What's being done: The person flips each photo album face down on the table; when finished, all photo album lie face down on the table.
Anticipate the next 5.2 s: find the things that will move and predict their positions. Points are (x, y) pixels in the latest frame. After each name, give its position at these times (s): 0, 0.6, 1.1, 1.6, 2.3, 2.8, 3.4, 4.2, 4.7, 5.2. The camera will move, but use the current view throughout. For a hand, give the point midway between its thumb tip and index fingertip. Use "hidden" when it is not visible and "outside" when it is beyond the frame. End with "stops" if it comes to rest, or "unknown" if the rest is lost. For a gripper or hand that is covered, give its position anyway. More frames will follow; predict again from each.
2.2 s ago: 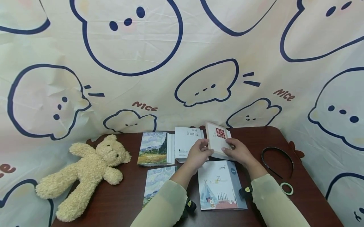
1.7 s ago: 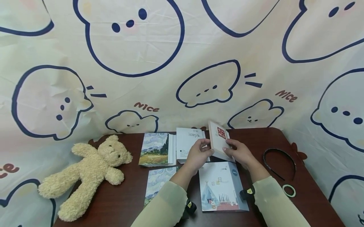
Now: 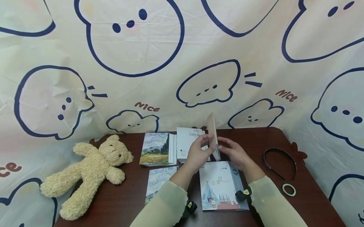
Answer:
beige photo album with red square emblem: (214, 136) (214, 136) (218, 135) (221, 135) (225, 136) (227, 137) (229, 139) (230, 141) stops
left hand: (211, 140) (212, 140) (216, 141) (217, 142) (221, 151) (221, 155) (222, 157) stops
right hand: (214, 142) (214, 137) (218, 136) (223, 136) (229, 138) (232, 140) (239, 142) (243, 146) (242, 148) (242, 151)

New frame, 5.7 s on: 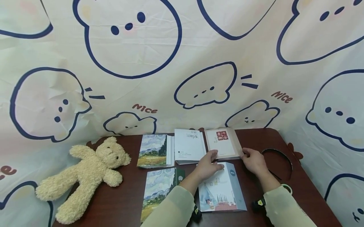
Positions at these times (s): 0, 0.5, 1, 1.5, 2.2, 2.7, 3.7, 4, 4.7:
left hand: (217, 158) (213, 155) (203, 150) (191, 147) (179, 146) (175, 148) (174, 152) (174, 152) (171, 149)
right hand: (239, 152) (235, 147) (225, 144) (213, 144) (199, 148) (191, 151) (191, 152) (191, 152) (188, 151)

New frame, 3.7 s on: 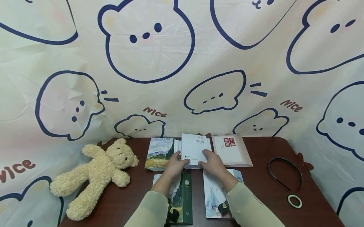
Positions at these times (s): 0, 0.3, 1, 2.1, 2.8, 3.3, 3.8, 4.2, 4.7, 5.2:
white photo album with black lettering: (196, 151) (196, 150) (192, 149) (188, 147) (184, 147) (182, 146) (182, 146) (181, 145) (183, 145) (185, 144)
left hand: (181, 155) (181, 155) (178, 152) (175, 150) (175, 148) (176, 146) (177, 146) (177, 145) (179, 146) (181, 146)
right hand: (197, 156) (197, 156) (195, 155) (190, 155) (186, 155) (184, 155) (183, 155) (182, 153) (183, 149) (186, 145)

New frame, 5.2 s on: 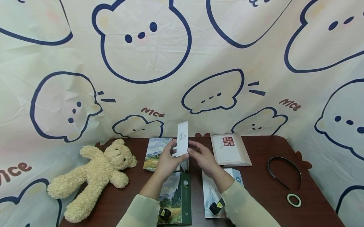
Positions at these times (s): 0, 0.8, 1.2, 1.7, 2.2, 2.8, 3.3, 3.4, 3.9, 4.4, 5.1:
white photo album with black lettering: (183, 144) (190, 145) (194, 145) (196, 146) (198, 147) (199, 148) (199, 149) (199, 149) (197, 150) stops
left hand: (179, 146) (186, 149) (190, 153) (191, 158) (192, 159) (193, 159) (193, 159) (192, 159) (190, 158) (188, 158) (186, 158)
right hand: (184, 146) (190, 144) (195, 145) (200, 146) (204, 147) (208, 149) (209, 152) (208, 152) (207, 154) (205, 156) (203, 155)

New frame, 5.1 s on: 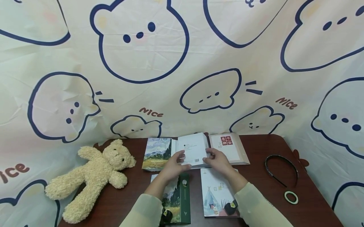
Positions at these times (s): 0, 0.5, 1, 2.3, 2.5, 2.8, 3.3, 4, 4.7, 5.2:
green photo album with wheat field painting: (159, 154) (159, 154) (159, 154) (158, 154) (158, 154) (157, 153) (155, 152) (152, 151) (150, 148) (149, 147)
left hand: (184, 158) (175, 157) (165, 156) (144, 160) (143, 161) (142, 160) (138, 160) (135, 156) (135, 153) (136, 152)
right hand: (201, 154) (192, 153) (182, 154) (160, 162) (159, 163) (159, 163) (157, 163) (155, 162) (152, 161) (150, 161)

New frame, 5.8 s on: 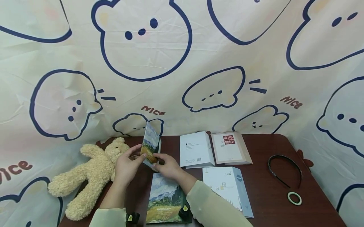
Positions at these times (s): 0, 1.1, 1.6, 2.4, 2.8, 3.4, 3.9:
green photo album with wheat field painting: (151, 145) (152, 145) (154, 145) (159, 144) (164, 145) (166, 147) (166, 148)
left hand: (140, 149) (144, 150) (147, 150) (153, 152) (157, 155) (160, 158) (160, 159)
right hand: (149, 159) (149, 155) (152, 152) (160, 145) (165, 144) (170, 144) (172, 148)

